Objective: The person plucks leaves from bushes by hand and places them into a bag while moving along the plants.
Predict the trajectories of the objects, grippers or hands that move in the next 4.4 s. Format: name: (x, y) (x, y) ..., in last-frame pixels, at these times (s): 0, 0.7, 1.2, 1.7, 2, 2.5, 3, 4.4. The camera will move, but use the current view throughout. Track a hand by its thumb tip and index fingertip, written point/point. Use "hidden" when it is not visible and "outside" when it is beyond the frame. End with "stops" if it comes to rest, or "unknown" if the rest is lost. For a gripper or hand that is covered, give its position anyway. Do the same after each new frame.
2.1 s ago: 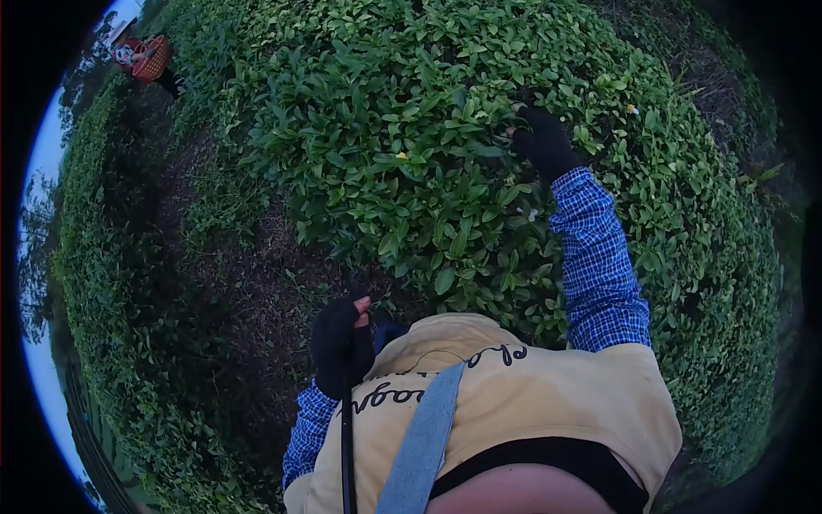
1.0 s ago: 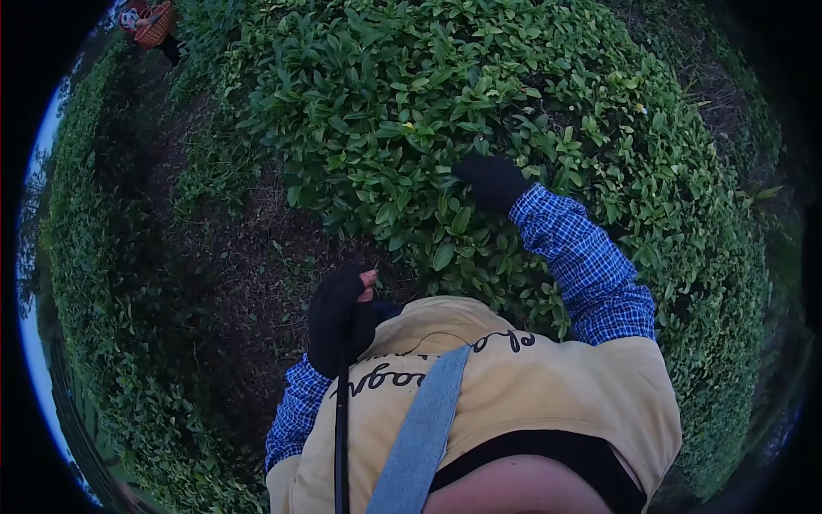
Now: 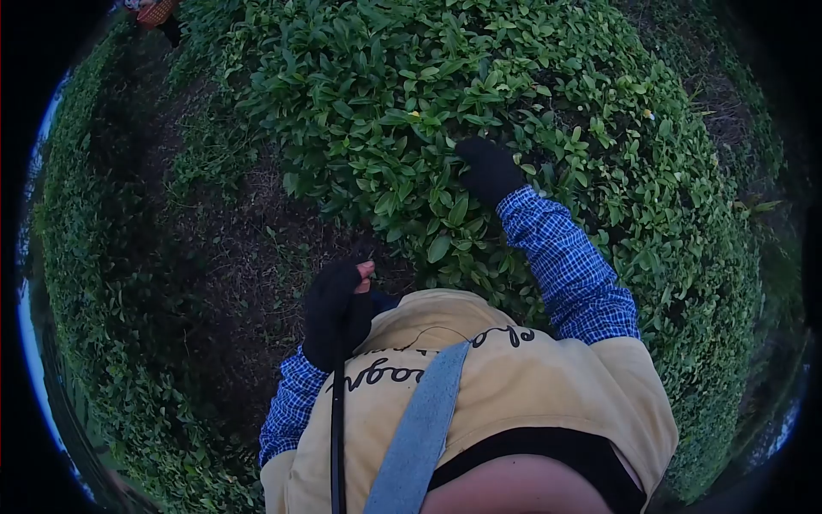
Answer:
black umbrella with long shaft: (338, 432) (339, 403) (339, 397) (328, 389) (332, 375) (332, 376) (331, 400) (336, 414)
left hand: (361, 283)/(365, 269) (372, 257)/(379, 245) (377, 250)/(384, 237) (367, 251)/(374, 241) (382, 240)/(390, 228) (385, 241)/(394, 230) (372, 257)/(375, 247) (372, 270)/(378, 259)
right hand: (461, 172)/(461, 144) (562, 196)/(568, 176) (498, 230)/(483, 197) (565, 266)/(560, 239) (569, 416)/(555, 404) (577, 332)/(569, 331) (542, 192)/(545, 175) (543, 200)/(551, 185)

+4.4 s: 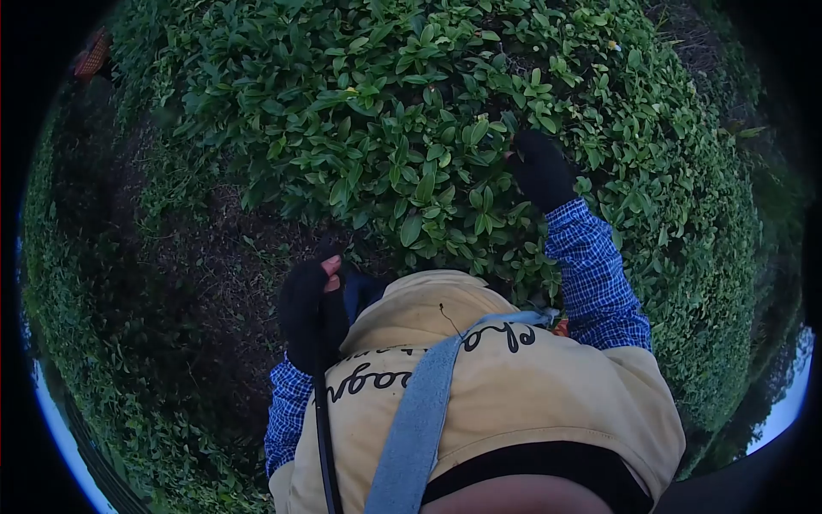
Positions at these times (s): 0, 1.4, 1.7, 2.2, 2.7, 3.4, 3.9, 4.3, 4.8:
black umbrella with long shaft: (324, 434) (222, 419) (187, 420) (168, 393) (161, 400) (174, 431) (183, 436) stops
left hand: (327, 276)/(331, 263) (193, 304)/(185, 295) (180, 288)/(174, 279) (202, 273)/(205, 262) (192, 288)/(189, 277) (178, 320)/(174, 311) (178, 328)/(174, 319) (183, 326)/(177, 318) (183, 324)/(178, 316)
right hand: (509, 155)/(516, 137) (434, 290)/(437, 264) (445, 363)/(445, 342) (411, 319)/(414, 307) (399, 222)/(388, 204) (305, 195)/(305, 184) (326, 223)/(335, 209) (344, 169)/(369, 155) (392, 156)/(398, 141)

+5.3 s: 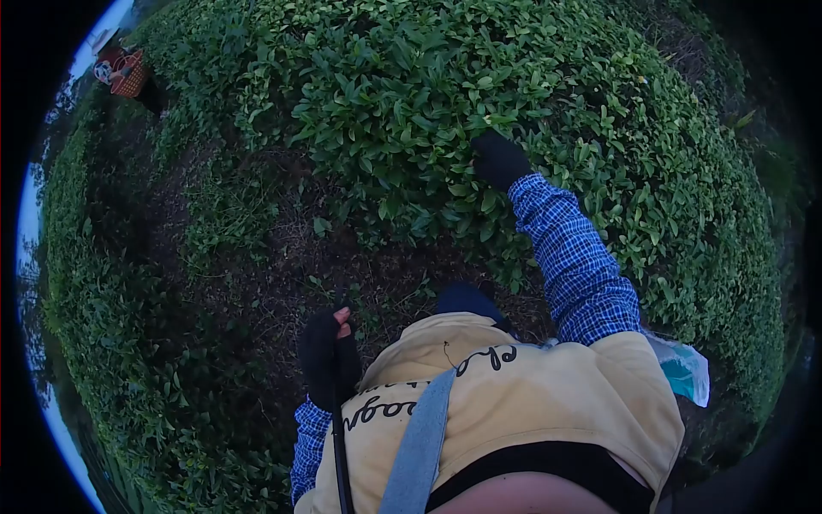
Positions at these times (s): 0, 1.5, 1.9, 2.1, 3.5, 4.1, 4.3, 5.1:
black umbrella with long shaft: (340, 455) (373, 365) (395, 339) (392, 336) (371, 318) (361, 300) (360, 309) (342, 313)
left hand: (341, 327)/(340, 315) (389, 223)/(392, 208) (403, 196)/(411, 179) (408, 194)/(413, 173) (371, 196)/(373, 182) (363, 184)/(366, 172) (358, 191)/(361, 179) (351, 191)/(353, 178)
right hand: (476, 162)/(475, 143) (473, 132)/(481, 121) (501, 134)/(495, 132) (480, 120)/(476, 111) (433, 111)/(429, 98) (451, 83)/(442, 67) (414, 85)/(395, 69) (526, 109)/(516, 96)

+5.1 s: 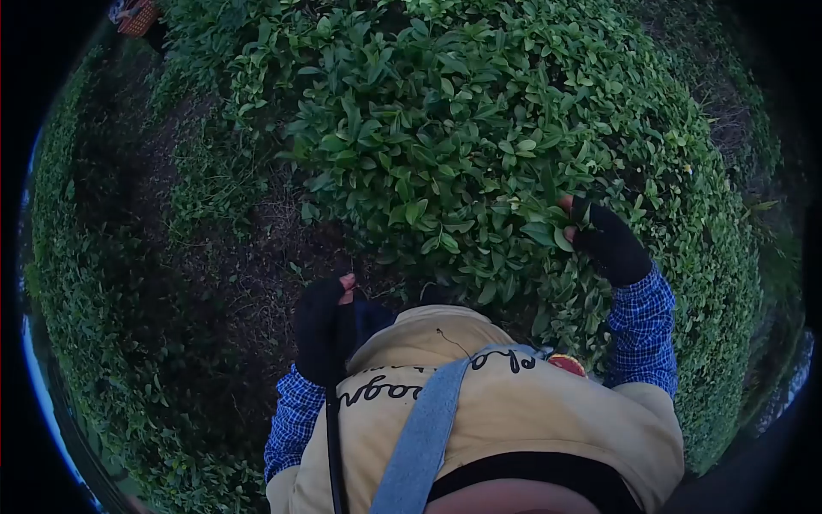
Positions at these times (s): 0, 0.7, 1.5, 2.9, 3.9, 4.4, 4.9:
black umbrella with long shaft: (334, 442) (332, 432) (173, 275) (569, 449) (575, 444) stops
left hand: (345, 295)/(348, 282) (386, 283)/(395, 267) (513, 301)/(535, 257) (382, 169)/(385, 163) (407, 154)/(399, 150) (404, 196)/(403, 177) (446, 171)/(441, 145)
right hand: (567, 233)/(561, 203) (525, 423)/(525, 424) (444, 310)/(450, 268) (512, 320)/(528, 323) (518, 318)/(539, 318) (528, 317)/(550, 318) (524, 319)/(549, 315)

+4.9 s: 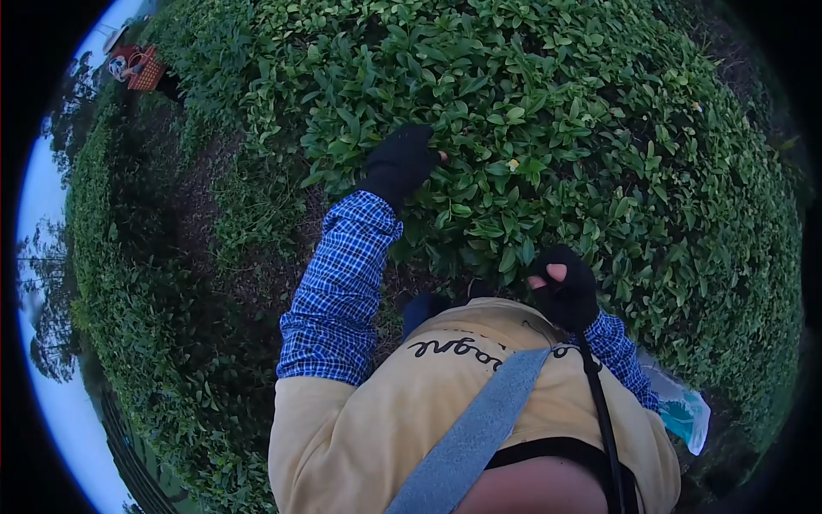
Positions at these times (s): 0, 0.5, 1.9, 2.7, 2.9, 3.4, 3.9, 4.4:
black umbrella with long shaft: (602, 414) (600, 416) (593, 430) (597, 421) (597, 418) (595, 422) (598, 416) (593, 412)
left hand: (437, 151)/(429, 129) (407, 147)/(398, 140) (431, 167)/(424, 144) (455, 239)/(455, 227) (421, 259)/(417, 245) (415, 211)/(390, 198) (398, 221)/(397, 225) (418, 250)/(409, 242)
right hand: (535, 280)/(551, 266) (538, 281)/(556, 268) (527, 285)/(539, 275) (520, 287)/(530, 274) (520, 286)/(526, 273) (513, 291)/(516, 284) (513, 287)/(518, 280) (507, 284)/(509, 274)

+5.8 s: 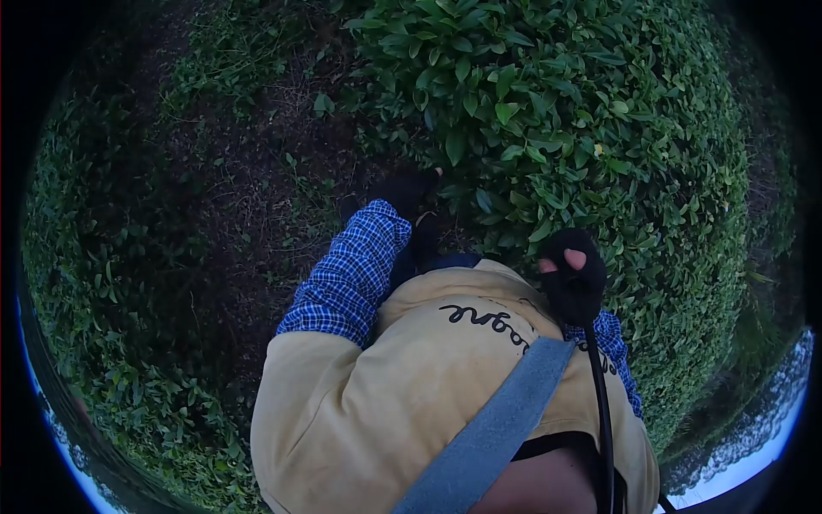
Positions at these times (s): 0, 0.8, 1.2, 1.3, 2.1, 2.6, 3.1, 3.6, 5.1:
black umbrella with long shaft: (602, 411) (600, 411) (597, 407) (597, 407) (598, 388) (597, 385) (601, 385) (600, 390) (543, 349)
left hand: (435, 175)/(428, 169) (438, 176)/(434, 181) (460, 197)/(467, 192) (460, 193)/(467, 186) (427, 188)/(416, 169) (425, 181)/(409, 168) (425, 145)/(430, 137) (436, 130)/(435, 120) (367, 57)/(369, 50)
right hand: (544, 260)/(568, 250) (544, 265)/(567, 254) (537, 262)/(557, 250) (537, 262)/(556, 249) (533, 252)/(550, 236) (530, 255)/(549, 239) (535, 260)/(549, 248) (537, 262)/(550, 251) (449, 160)/(456, 125)

